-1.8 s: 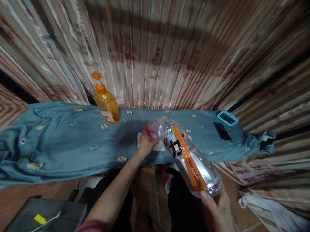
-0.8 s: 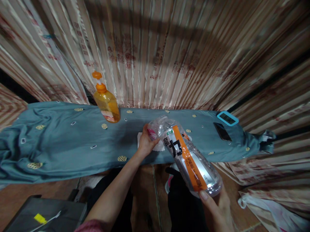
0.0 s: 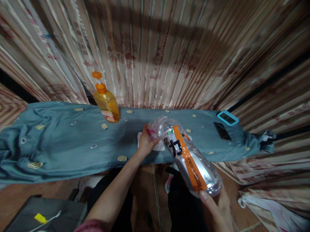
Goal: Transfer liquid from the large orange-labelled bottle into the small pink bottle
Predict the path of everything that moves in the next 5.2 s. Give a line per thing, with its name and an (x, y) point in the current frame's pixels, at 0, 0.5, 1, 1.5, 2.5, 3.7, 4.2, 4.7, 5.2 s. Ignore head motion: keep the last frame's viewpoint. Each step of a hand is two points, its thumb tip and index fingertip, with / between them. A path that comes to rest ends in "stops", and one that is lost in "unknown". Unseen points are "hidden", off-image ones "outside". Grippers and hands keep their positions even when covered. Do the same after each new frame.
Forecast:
right hand: (197, 180)/(200, 170) (196, 180)/(199, 170) (197, 181)/(199, 169) (197, 182)/(199, 170) (197, 181)/(200, 171) (196, 182)/(200, 170) (197, 180)/(199, 169) (196, 181)/(197, 169) (193, 180)/(194, 166)

